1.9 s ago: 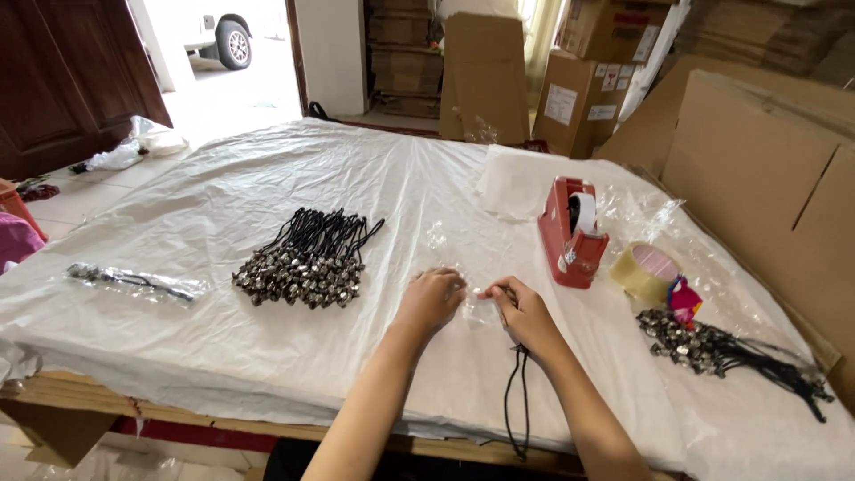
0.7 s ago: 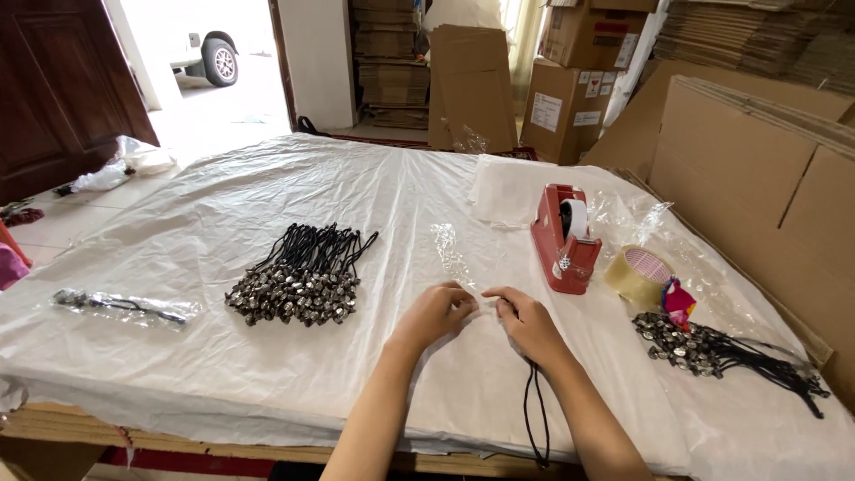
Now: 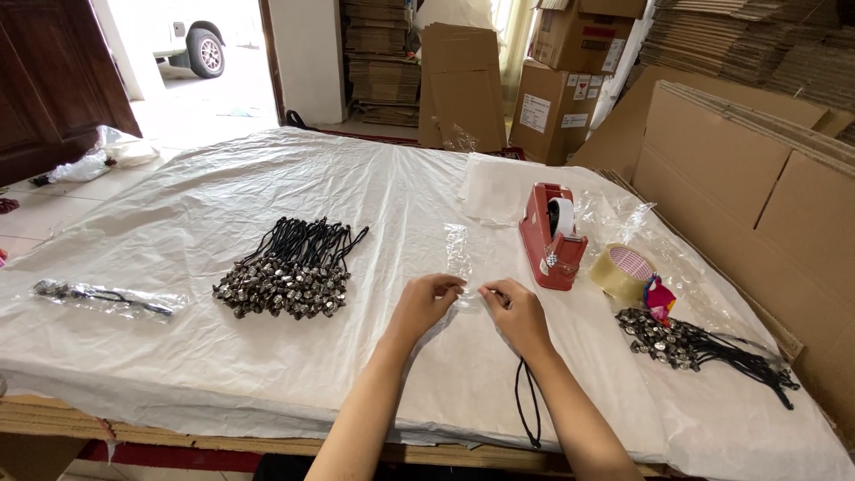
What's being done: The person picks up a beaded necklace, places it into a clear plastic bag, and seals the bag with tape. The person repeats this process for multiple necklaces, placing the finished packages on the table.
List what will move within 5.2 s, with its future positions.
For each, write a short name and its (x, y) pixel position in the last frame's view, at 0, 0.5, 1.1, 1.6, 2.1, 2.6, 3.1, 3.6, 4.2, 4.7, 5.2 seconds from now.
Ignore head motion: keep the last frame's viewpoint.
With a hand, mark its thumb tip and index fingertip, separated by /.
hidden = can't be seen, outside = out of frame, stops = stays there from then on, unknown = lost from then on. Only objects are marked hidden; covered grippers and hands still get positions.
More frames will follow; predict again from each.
black cord necklace with silver beads: (522, 363) (522, 358) (518, 354) (521, 365) (532, 367) (508, 332) (502, 345) (496, 343) (501, 341) (501, 331) (499, 334)
narrow clear plastic bag: (460, 259) (478, 268) (466, 267) (426, 262) (414, 263) (403, 269) (404, 268) (401, 269) (400, 269) (409, 267) (422, 262)
left hand: (457, 292)/(464, 285) (460, 291)/(469, 279) (471, 318)/(474, 295) (460, 312)/(454, 293) (456, 297)/(455, 297) (458, 301)/(450, 302) (461, 303)/(451, 304) (462, 299)/(454, 302) (462, 303)/(460, 293) (468, 306)/(475, 296) (457, 312)/(471, 289)
right hand: (481, 291)/(480, 288) (485, 288)/(483, 283) (479, 290)/(483, 285) (473, 312)/(472, 307) (484, 318)/(473, 305) (500, 285)/(498, 272) (476, 311)/(480, 304) (472, 307)/(474, 301) (483, 312)/(480, 305) (482, 308)/(493, 291) (479, 304)/(484, 295)

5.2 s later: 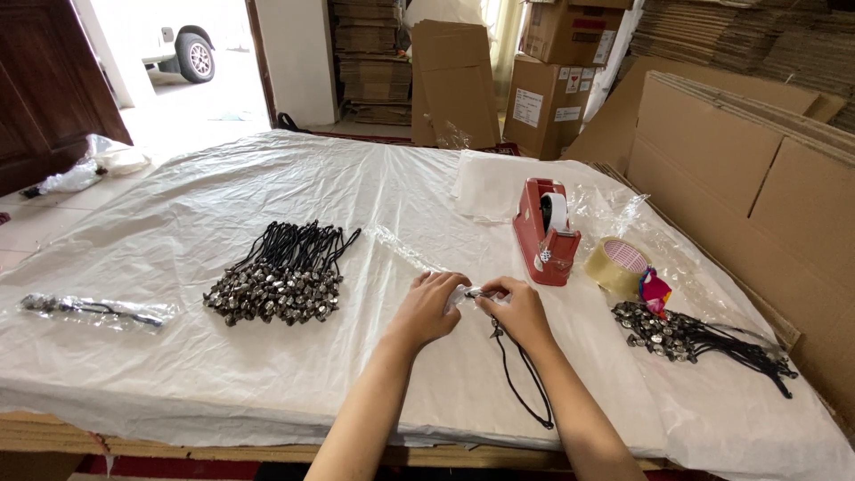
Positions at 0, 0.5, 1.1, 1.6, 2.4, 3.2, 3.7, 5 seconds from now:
black cord necklace with silver beads: (497, 331) (496, 330) (491, 333) (485, 296) (490, 289) (501, 292) (494, 287) (483, 294)
narrow clear plastic bag: (417, 262) (406, 262) (401, 268) (375, 263) (367, 268) (383, 282) stops
left hand: (454, 311)/(468, 287) (452, 295)/(464, 282) (465, 305)/(465, 299) (448, 283)/(450, 279) (445, 276)/(446, 273) (463, 290)/(466, 281) (470, 297)/(469, 282) (469, 297)/(465, 283)
right hand: (477, 302)/(481, 292) (478, 299)/(484, 290) (467, 310)/(470, 295) (493, 298)/(474, 286) (479, 293)/(480, 278) (490, 289)/(487, 281) (479, 291)/(481, 279) (472, 296)/(473, 291)

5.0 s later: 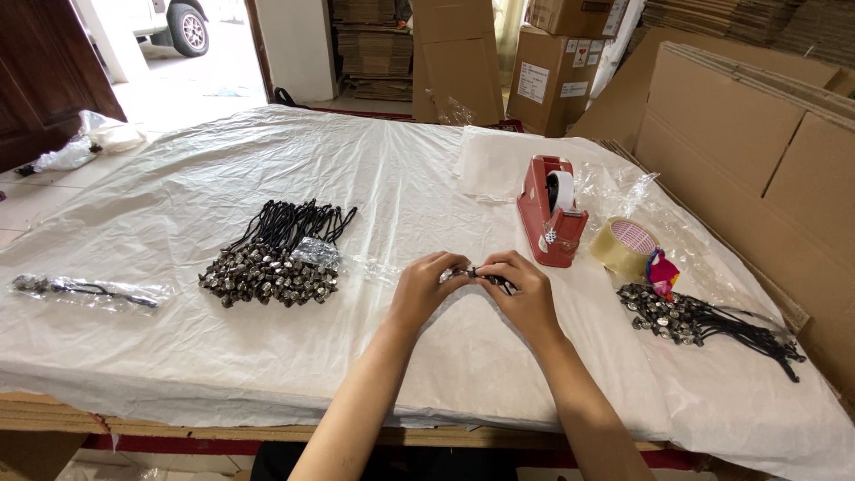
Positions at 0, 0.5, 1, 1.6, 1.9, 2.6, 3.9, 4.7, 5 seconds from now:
left hand: (473, 281)/(468, 266) (477, 285)/(477, 265) (470, 269)/(473, 265) (476, 285)/(476, 264) (470, 273)/(471, 263) (471, 273)/(474, 262) (469, 270)/(474, 264) (483, 305)/(486, 262) (472, 294)/(482, 257)
right hand: (475, 280)/(477, 275) (483, 274)/(483, 266) (478, 277)/(480, 268) (480, 278)/(488, 268) (486, 271)/(486, 262) (488, 276)/(488, 257) (485, 277)/(481, 266) (486, 276)/(491, 264) (483, 275)/(489, 264)

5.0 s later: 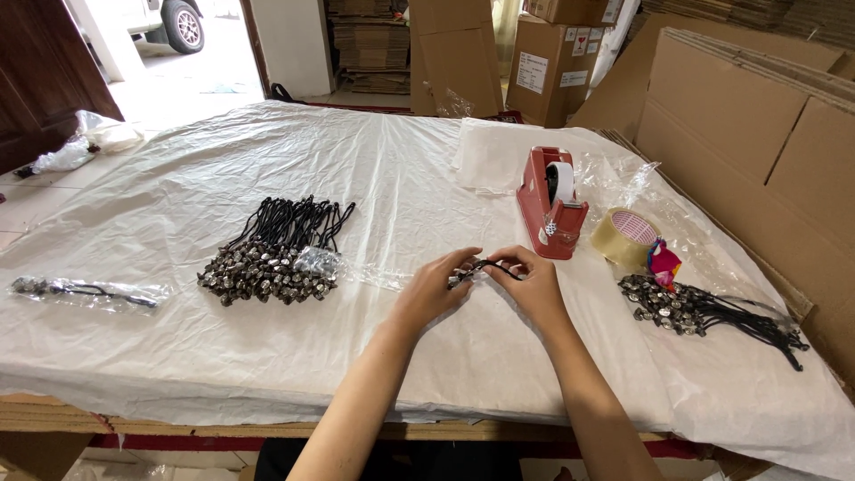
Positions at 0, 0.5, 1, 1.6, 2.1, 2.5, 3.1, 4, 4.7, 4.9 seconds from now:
black cord necklace with silver beads: (477, 266) (481, 267) (479, 271) (475, 273) (479, 267) (485, 265) (472, 273) (514, 202) (534, 162) (530, 171)
narrow clear plastic bag: (382, 277) (383, 274) (384, 271) (382, 274) (381, 278) (389, 282) (385, 286) (463, 232) (499, 212) (496, 223)
left hand: (471, 288)/(481, 250) (470, 270)/(477, 246) (472, 270)/(478, 252) (470, 282)/(478, 251) (469, 271)/(475, 246) (462, 267)/(470, 246) (468, 260)/(470, 256) (480, 273)/(464, 228) (457, 242)/(444, 234) (470, 241)/(454, 214)
right hand: (482, 269)/(488, 258) (483, 271)/(482, 258) (477, 276)/(476, 263) (475, 275)/(476, 264) (481, 270)/(481, 260) (489, 265)/(492, 255) (478, 274)/(479, 263) (511, 191)/(512, 180) (539, 125)/(535, 126) (534, 149)/(529, 147)

